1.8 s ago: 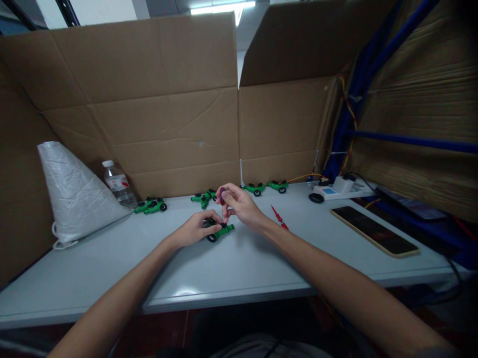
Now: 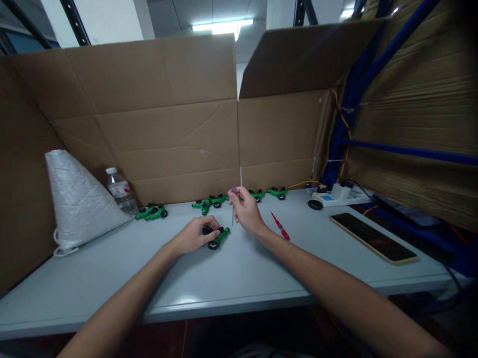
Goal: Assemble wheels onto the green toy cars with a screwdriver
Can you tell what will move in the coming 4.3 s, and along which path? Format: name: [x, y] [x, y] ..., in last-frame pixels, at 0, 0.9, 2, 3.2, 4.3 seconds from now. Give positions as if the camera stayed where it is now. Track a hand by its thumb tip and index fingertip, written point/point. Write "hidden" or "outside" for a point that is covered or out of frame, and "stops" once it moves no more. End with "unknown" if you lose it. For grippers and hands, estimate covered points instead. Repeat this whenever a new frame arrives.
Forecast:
purple-handled screwdriver: [234, 200] [244, 208] [243, 209] [241, 194] [219, 209]
green plastic toy body: [217, 238] [182, 209] stops
green plastic toy body: [203, 206] [203, 206] [197, 217] [221, 234] [220, 236]
left hand: [219, 232]/[219, 232] [189, 210]/[185, 210] [200, 213]/[202, 206] [225, 238]/[227, 232] [226, 237]/[226, 234]
right hand: [230, 194]/[230, 197] [247, 212]/[246, 208] [242, 213]/[245, 208] [238, 190]/[236, 184] [216, 209]/[214, 206]

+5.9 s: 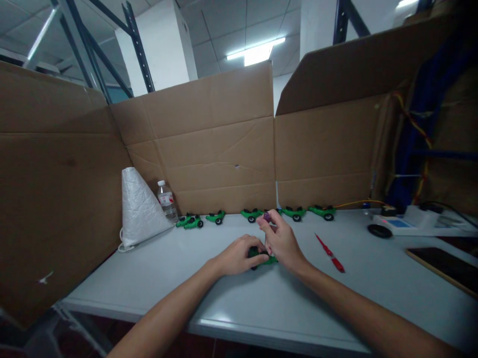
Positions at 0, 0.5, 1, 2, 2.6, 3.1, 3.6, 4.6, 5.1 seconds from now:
green plastic toy body: [261, 258] [263, 257] [263, 256] [268, 250] [270, 251] [269, 251] [268, 250] [264, 255] [263, 254]
left hand: [269, 260]/[266, 258] [270, 259]/[266, 259] [269, 257]/[267, 255] [267, 250]/[263, 250] [265, 243]/[262, 248] [265, 243]/[262, 246] [267, 243]/[266, 245] [265, 253]/[264, 249] [265, 252]/[264, 249]
right hand: [259, 217]/[261, 224] [257, 218]/[257, 218] [265, 211]/[260, 223] [262, 210]/[255, 210] [261, 209]/[251, 211] [255, 216]/[257, 213] [258, 213]/[258, 215] [260, 213]/[254, 218] [256, 217]/[252, 218]

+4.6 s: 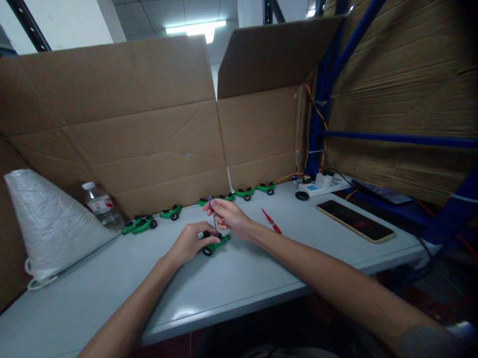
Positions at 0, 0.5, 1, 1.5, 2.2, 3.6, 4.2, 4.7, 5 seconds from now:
small black plastic piece: [216, 235] [216, 234] [216, 235] [215, 229] [207, 221] [212, 224] stops
left hand: [220, 240]/[220, 237] [220, 240]/[219, 237] [218, 240]/[215, 241] [216, 232]/[215, 232] [210, 225]/[211, 219] [215, 228]/[214, 224] stops
right hand: [209, 204]/[206, 210] [206, 209]/[203, 210] [208, 210]/[202, 208] [212, 204]/[211, 201] [209, 219]/[218, 222] [211, 211]/[213, 206] stops

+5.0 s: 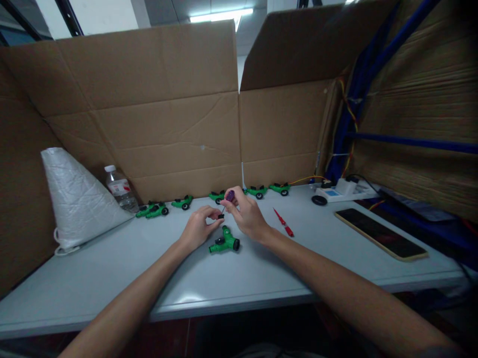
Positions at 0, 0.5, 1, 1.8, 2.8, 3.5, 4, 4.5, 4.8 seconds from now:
purple-handled screwdriver: [229, 198] [225, 201] [226, 207] [233, 214] [244, 194] [233, 207] [229, 206] stops
small black plastic piece: [220, 241] [220, 241] [220, 241] [220, 241] hidden [232, 234] [232, 233] [230, 231] [228, 230]
left hand: [224, 221]/[222, 217] [224, 222]/[223, 218] [218, 211]/[221, 207] [219, 223]/[216, 218] [234, 235]/[233, 232] [233, 241]/[231, 234] [234, 240]/[232, 235] [233, 236]/[229, 233] [232, 236]/[227, 232]
right hand: [223, 203]/[226, 202] [221, 205]/[223, 206] [220, 213]/[223, 212] [232, 222]/[235, 217] [237, 191]/[236, 200] [221, 207]/[228, 211] [221, 206]/[227, 210] [219, 206]/[224, 210] [217, 209]/[225, 203]

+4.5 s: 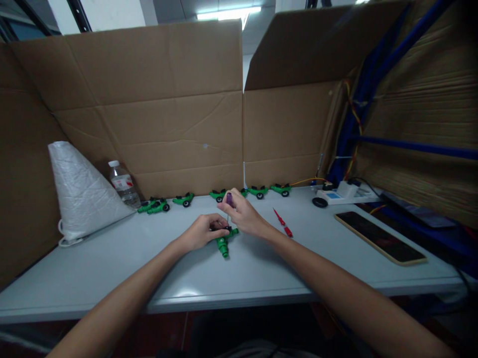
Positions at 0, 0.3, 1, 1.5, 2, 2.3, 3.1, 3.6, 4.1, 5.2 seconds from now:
purple-handled screwdriver: [229, 203] [227, 203] [226, 200] [226, 202] [228, 199] [229, 199] [244, 184] [229, 211] [243, 185] [229, 201]
small black plastic piece: [229, 229] [227, 228] [228, 228] [229, 227] [230, 226] [230, 226] [223, 214] [221, 211] [222, 215] [223, 218]
left hand: [232, 234]/[228, 231] [231, 234]/[226, 230] [231, 233]/[227, 230] [232, 233]/[229, 230] [232, 233]/[228, 230] [231, 230]/[227, 231] [223, 212]/[223, 222] [222, 211]/[223, 213] [224, 219]/[223, 215] [227, 222]/[221, 222]
right hand: [219, 204]/[224, 208] [217, 207]/[225, 202] [224, 197]/[221, 196] [225, 192]/[222, 192] [229, 185]/[224, 195] [221, 194]/[228, 194] [240, 183]/[236, 185] [225, 214]/[224, 214] [237, 186]/[233, 190] [223, 201]/[224, 204]

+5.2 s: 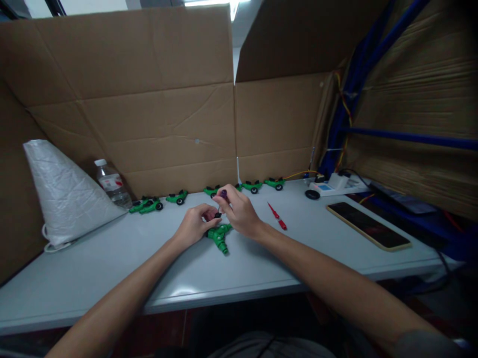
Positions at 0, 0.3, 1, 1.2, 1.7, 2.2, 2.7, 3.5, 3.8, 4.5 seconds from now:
purple-handled screwdriver: [223, 197] [224, 194] [226, 192] [225, 193] [224, 194] [223, 195] [229, 191] [223, 198] [228, 194] [234, 188]
small black plastic piece: [217, 215] [217, 213] [218, 215] [218, 214] [217, 215] [218, 216] [218, 213] [218, 217] [216, 216] [215, 205]
left hand: [221, 218]/[216, 219] [221, 218]/[217, 217] [221, 219]/[218, 216] [221, 219]/[217, 216] [221, 220]/[217, 218] [221, 221]/[216, 218] [221, 219]/[217, 216] [220, 220]/[216, 220] [219, 219]/[216, 218] [217, 209]/[216, 205]
right hand: [216, 198]/[218, 200] [217, 196]/[219, 198] [219, 192]/[221, 196] [217, 194]/[220, 198] [218, 196]/[220, 199] [216, 198]/[219, 201] [221, 195]/[223, 196] [216, 199]/[219, 201] [219, 197]/[221, 199] [226, 187]/[228, 194]

